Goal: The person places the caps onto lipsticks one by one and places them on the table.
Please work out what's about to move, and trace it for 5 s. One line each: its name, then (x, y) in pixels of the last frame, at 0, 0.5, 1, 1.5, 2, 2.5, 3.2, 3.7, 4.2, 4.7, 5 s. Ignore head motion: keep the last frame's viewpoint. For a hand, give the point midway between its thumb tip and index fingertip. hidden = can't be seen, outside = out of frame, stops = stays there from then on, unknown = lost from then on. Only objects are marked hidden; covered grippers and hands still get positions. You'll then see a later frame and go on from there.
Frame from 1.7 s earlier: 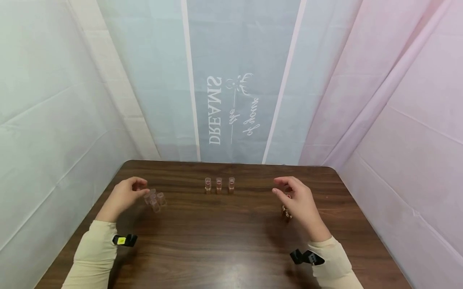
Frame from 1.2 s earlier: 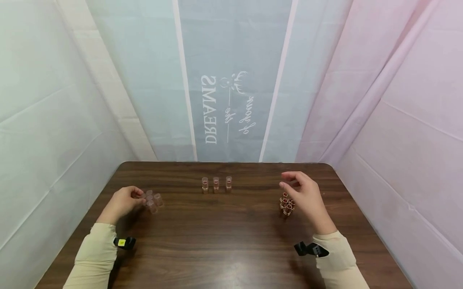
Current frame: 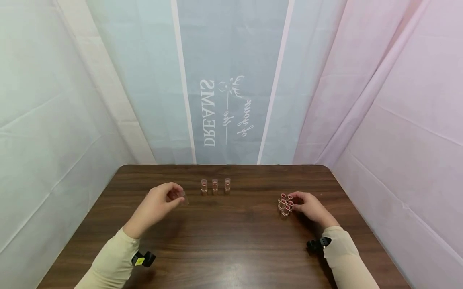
clear lipstick cap: (182, 197) (190, 201) (191, 202) (190, 201) (190, 198) (196, 191) (224, 186) (225, 187) (225, 188) (226, 191) (226, 192)
rose-gold lipstick tube: (289, 199) (289, 200) (290, 200) (292, 199) (294, 184) (254, 190) (226, 200) stops
left hand: (185, 199) (192, 202) (194, 204) (193, 204) (193, 201) (202, 196) (229, 188) (230, 189) (230, 191) stops
right hand: (294, 204) (293, 206) (293, 205) (296, 205) (295, 189) (257, 195) (229, 205) stops

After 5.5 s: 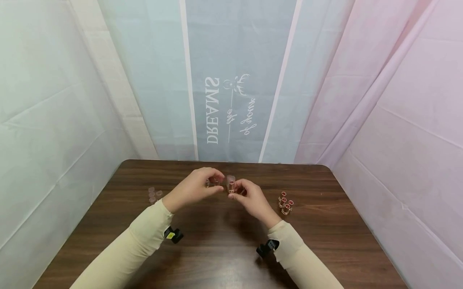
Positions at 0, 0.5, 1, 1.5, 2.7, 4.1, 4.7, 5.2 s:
clear lipstick cap: (231, 182) (243, 174) (241, 180) stops
rose-gold lipstick tube: (231, 189) (242, 179) (240, 185) stops
clear lipstick cap: hidden hidden hidden hidden hidden (155, 204) (149, 188) (173, 192)
left hand: (226, 187) (201, 197) (185, 203) (185, 206) (175, 203) (153, 204) (150, 190) (174, 194)
right hand: (234, 194) (244, 183) (242, 187) (242, 188) (283, 186) (291, 186) (300, 199) (295, 212)

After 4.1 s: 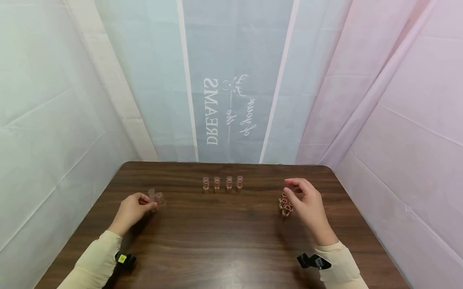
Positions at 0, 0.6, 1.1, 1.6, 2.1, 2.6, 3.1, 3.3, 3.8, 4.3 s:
clear lipstick cap: (154, 206) (148, 189) (171, 193) (180, 197) (182, 199) (185, 200) (202, 191) (215, 186) (233, 189) (237, 193)
rose-gold lipstick tube: (291, 206) (291, 206) (291, 206) (291, 207) (299, 184) (256, 185) (239, 197) (238, 199) (235, 203) (236, 203)
left hand: (153, 206) (149, 192) (172, 196) (181, 199) (183, 201) (187, 202) (205, 194) (217, 188) (235, 189) (239, 196)
right hand: (290, 187) (301, 200) (295, 214) (293, 215) (302, 192) (258, 194) (241, 207) stops

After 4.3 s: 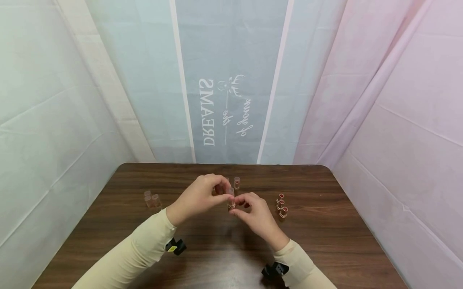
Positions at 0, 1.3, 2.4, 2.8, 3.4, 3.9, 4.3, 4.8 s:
clear lipstick cap: (231, 194) (232, 198) (229, 199) (230, 195) (210, 184) (202, 190) stops
rose-gold lipstick tube: (231, 205) (232, 206) (229, 205) (229, 202) (208, 190) (201, 196) stops
left hand: (234, 197) (234, 201) (201, 207) (196, 203) (185, 197) (180, 195) (176, 192) (175, 193)
right hand: (234, 210) (233, 211) (231, 213) (230, 209) (209, 197) (204, 200) stops

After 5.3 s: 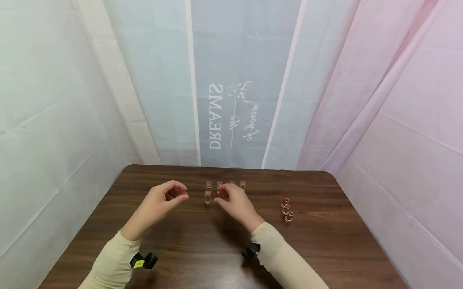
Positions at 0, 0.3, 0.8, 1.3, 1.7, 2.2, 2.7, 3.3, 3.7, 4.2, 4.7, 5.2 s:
clear lipstick cap: hidden hidden hidden hidden hidden (155, 203) (154, 202) (154, 193) (165, 192) (171, 193) (172, 193) (177, 197)
rose-gold lipstick tube: (289, 217) (289, 217) (289, 217) (289, 217) (289, 217) (289, 217) (289, 217) (289, 217) (289, 217) (288, 218) (300, 205) (269, 189)
left hand: (189, 196) (189, 197) (194, 200) (171, 191) (155, 197) (156, 206) (155, 206) (155, 198) (166, 196) (174, 197) (175, 197) (180, 201)
right hand: (219, 197) (239, 197) (255, 200) (263, 195) (268, 193) (278, 188) (291, 197) (298, 222) (293, 228) (290, 227) (303, 213) (272, 198)

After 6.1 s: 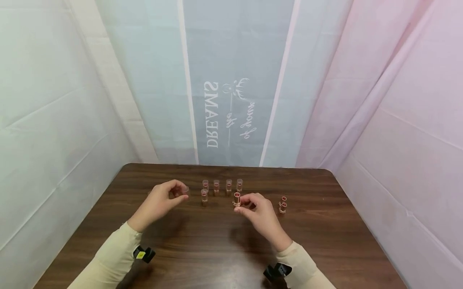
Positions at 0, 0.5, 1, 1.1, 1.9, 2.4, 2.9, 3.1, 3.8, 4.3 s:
clear lipstick cap: (186, 192) (216, 184) (234, 188) (235, 190) (236, 193) (236, 195) (246, 188) (247, 190) (225, 187) (217, 193)
rose-gold lipstick tube: (237, 200) (236, 200) (236, 201) (236, 202) (236, 201) (236, 201) (243, 195) (243, 196) (222, 193) (216, 198)
left hand: (190, 196) (221, 188) (238, 192) (238, 194) (240, 198) (237, 201) (211, 207) (204, 206) (187, 195) (174, 188)
right hand: (239, 209) (239, 209) (238, 209) (238, 209) (238, 207) (238, 207) (245, 203) (246, 205) (226, 198) (220, 202)

